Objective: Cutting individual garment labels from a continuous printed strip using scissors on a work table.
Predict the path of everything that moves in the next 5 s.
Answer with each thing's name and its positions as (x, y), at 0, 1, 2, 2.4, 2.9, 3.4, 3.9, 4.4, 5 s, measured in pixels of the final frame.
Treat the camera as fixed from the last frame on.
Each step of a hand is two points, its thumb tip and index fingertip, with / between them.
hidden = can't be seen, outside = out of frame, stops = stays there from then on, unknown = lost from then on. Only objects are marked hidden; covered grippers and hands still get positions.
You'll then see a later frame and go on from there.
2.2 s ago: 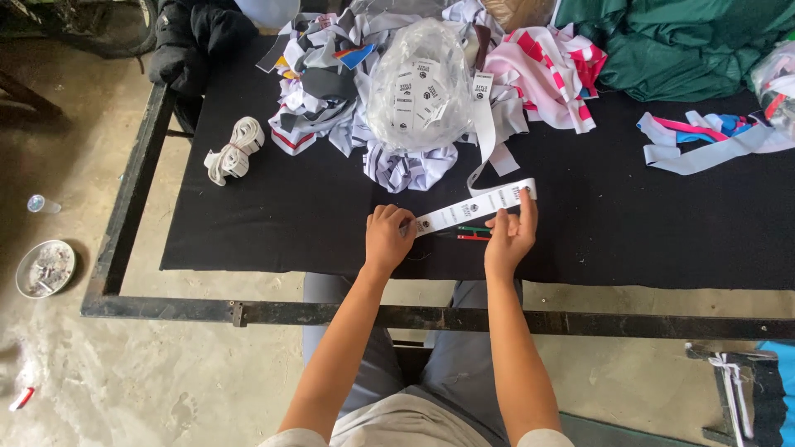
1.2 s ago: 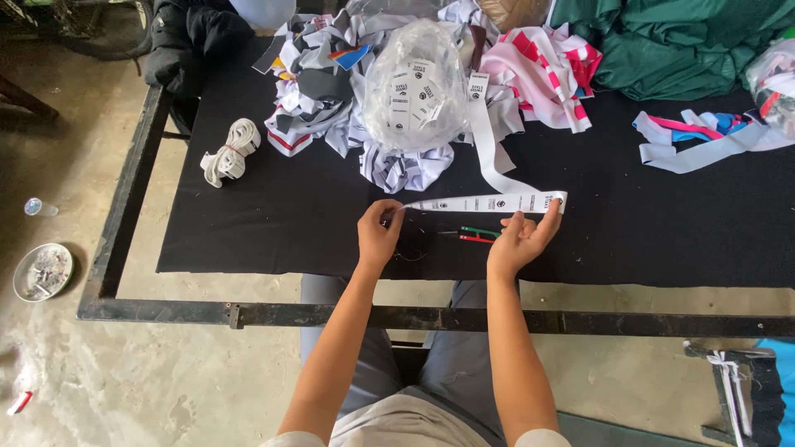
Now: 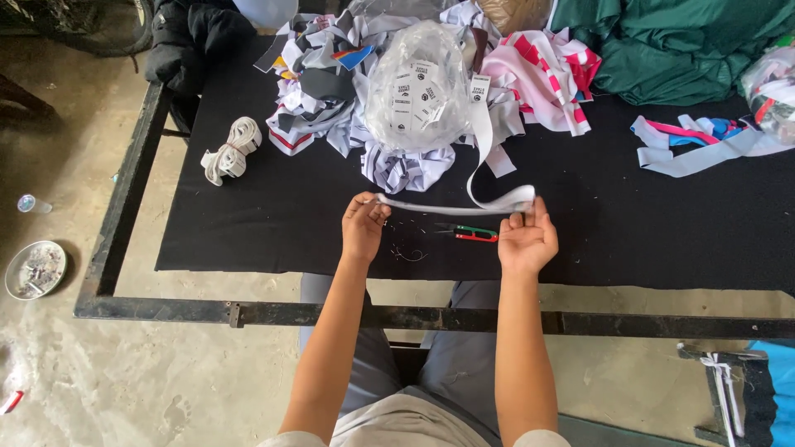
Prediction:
long white printed label strip: (491, 205) (477, 202) (479, 202) (478, 205) (478, 205) (479, 206) (479, 206) (471, 204) (471, 203)
red and green thread snips: (470, 232) (464, 232) (451, 224) (444, 230) (443, 237) (441, 238) (438, 239) (478, 221) (476, 224)
left hand: (373, 203)/(372, 199) (384, 201)/(386, 213) (402, 206)/(407, 216) (410, 209)/(415, 210) (421, 219)/(423, 220) (415, 217)/(414, 211) (425, 233)/(419, 203) (437, 258)/(445, 232) (430, 231)/(433, 230)
right hand: (544, 213)/(540, 201) (467, 215)/(467, 210) (456, 223)/(448, 219) (429, 234)/(436, 217) (425, 243)/(434, 200) (426, 241)/(429, 202) (426, 243)/(425, 209) (461, 219)/(463, 190) (457, 218)/(456, 190)

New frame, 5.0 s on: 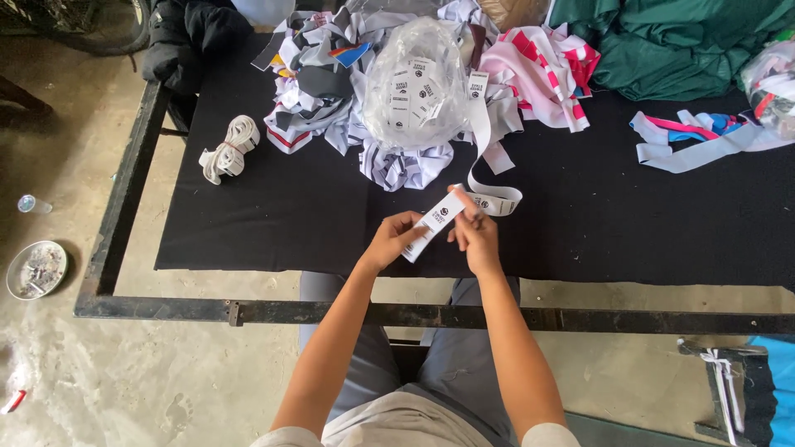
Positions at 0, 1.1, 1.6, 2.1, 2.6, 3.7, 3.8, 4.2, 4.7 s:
long white printed label strip: (470, 200) (479, 202) (480, 212) (475, 212) (474, 212) (401, 175) (404, 169) stops
red and green thread snips: (475, 221) (529, 215) (465, 229) (448, 237) (448, 238) (460, 228) (447, 234) (433, 241) (442, 236)
left hand: (429, 229)/(432, 227) (389, 208)/(395, 203) (425, 230)/(419, 222) (432, 235)/(426, 226) (432, 230)/(426, 222) (395, 211)/(363, 178) (417, 227)/(410, 187) (430, 241)/(440, 223) (423, 221)/(429, 216)
right hand: (456, 215)/(455, 187) (506, 208)/(515, 190) (447, 223)/(447, 212) (427, 237)/(428, 230) (434, 238)/(434, 237) (453, 225)/(450, 219) (442, 234)/(437, 222) (437, 234)/(428, 236) (436, 233)/(431, 221)

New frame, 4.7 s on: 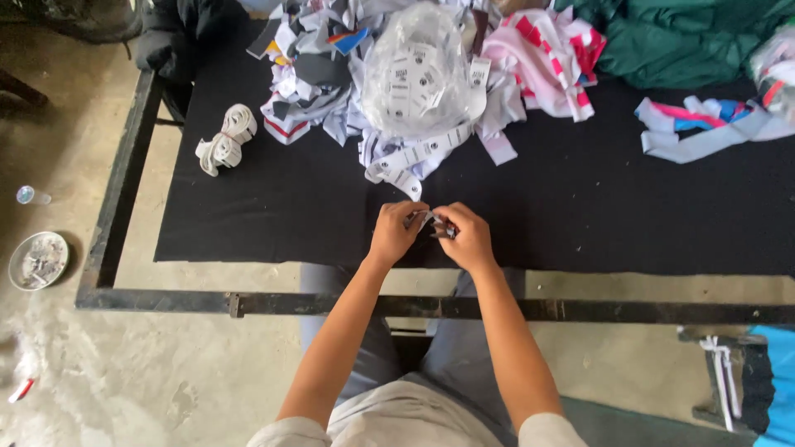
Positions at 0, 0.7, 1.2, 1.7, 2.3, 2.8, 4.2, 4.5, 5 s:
red and green thread snips: (443, 228) (460, 219) (468, 210) (468, 215) (465, 218) (473, 215) (449, 204) (447, 206) (454, 220)
left hand: (424, 212)/(430, 207) (427, 216)/(431, 209) (425, 212)/(426, 203) (425, 215)/(426, 200) (432, 224)/(432, 202) (427, 218)/(430, 202) (416, 208)/(411, 187) (414, 208)/(415, 192) (432, 227)/(435, 208)
right hand: (437, 224)/(432, 213) (443, 214)/(445, 199) (454, 207)/(459, 193) (451, 211)/(454, 199) (445, 214)/(451, 196) (454, 207)/(460, 193) (449, 206)/(443, 200) (445, 208)/(444, 204) (442, 209)/(444, 224)

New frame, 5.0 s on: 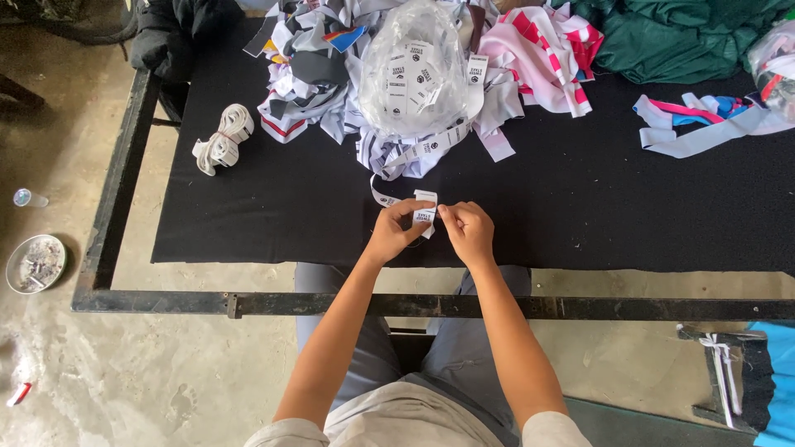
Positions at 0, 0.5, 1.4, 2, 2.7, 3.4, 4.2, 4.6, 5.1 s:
left hand: (430, 224)/(433, 206) (430, 227)/(436, 207) (431, 228)/(436, 207) (431, 229)/(438, 207) (431, 229)/(435, 207) (429, 230)/(434, 207) (430, 231)/(435, 204) (431, 224)/(422, 188) (431, 223)/(423, 194)

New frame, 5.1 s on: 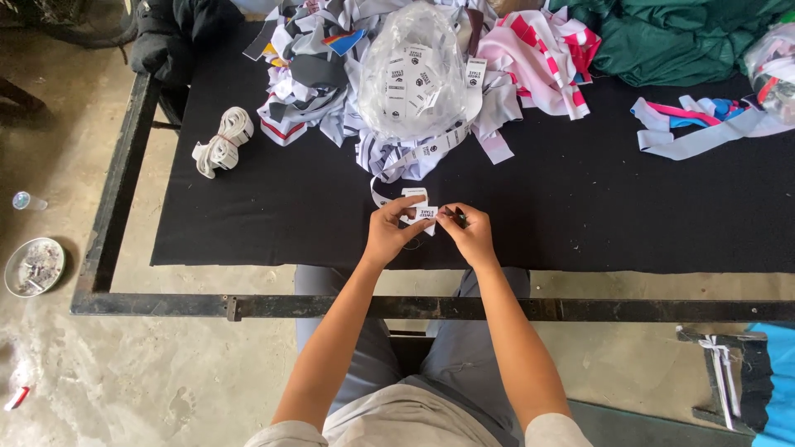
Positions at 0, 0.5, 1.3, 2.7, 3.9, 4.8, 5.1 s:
long white printed label strip: (397, 165) (397, 165) (398, 169) (398, 163) (401, 162) (398, 174) (398, 189)
red and green thread snips: (456, 217) (471, 213) (486, 212) (463, 216) (450, 192) (473, 209) (491, 203)
single white garment label: (415, 196) (423, 204) (440, 198) (444, 180) hidden hidden hidden
left hand: (431, 225)/(423, 196) (434, 227)/(431, 205) (428, 222)/(428, 208) (404, 204)/(396, 189) (415, 206)/(409, 206) (433, 229)/(422, 228) (440, 241)/(430, 215)
right hand: (439, 215)/(439, 215) (442, 219)/(440, 198) (456, 210)/(457, 189) (440, 213)/(445, 185) (428, 192)/(429, 184) (439, 209)/(442, 209) (456, 203)/(460, 203)

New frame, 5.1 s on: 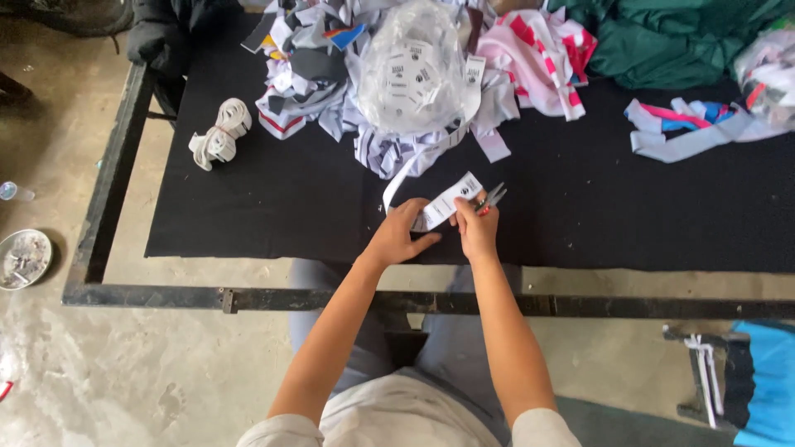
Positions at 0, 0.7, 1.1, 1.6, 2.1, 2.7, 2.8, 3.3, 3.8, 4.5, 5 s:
long white printed label strip: (397, 184) (401, 202) (414, 193) (418, 191) (419, 191) (425, 192) (429, 194) (453, 186) (433, 181) (429, 186) (452, 193)
red and green thread snips: (488, 200) (501, 203) (499, 199) (494, 199) (475, 209) (460, 206) (471, 203) (502, 207) (466, 211) (459, 212) (497, 206)
left hand: (438, 236)/(429, 210) (416, 202)/(386, 172) (408, 208)/(404, 204) (414, 204)/(413, 213) (410, 201)/(408, 209) (428, 212)/(427, 215) (427, 212)/(426, 215) (422, 207)/(423, 212) (416, 199)/(422, 202) (422, 209)/(427, 215) (424, 213)/(426, 214)
right hand: (454, 199)/(458, 200) (472, 200)/(473, 189) (467, 200)/(466, 192) (462, 201)/(461, 192) (462, 201)/(443, 193) (440, 211)/(432, 192) (449, 205)/(441, 185) (499, 192)/(489, 172) (455, 212)/(434, 190) (447, 212)/(427, 195) (492, 192)/(478, 170)

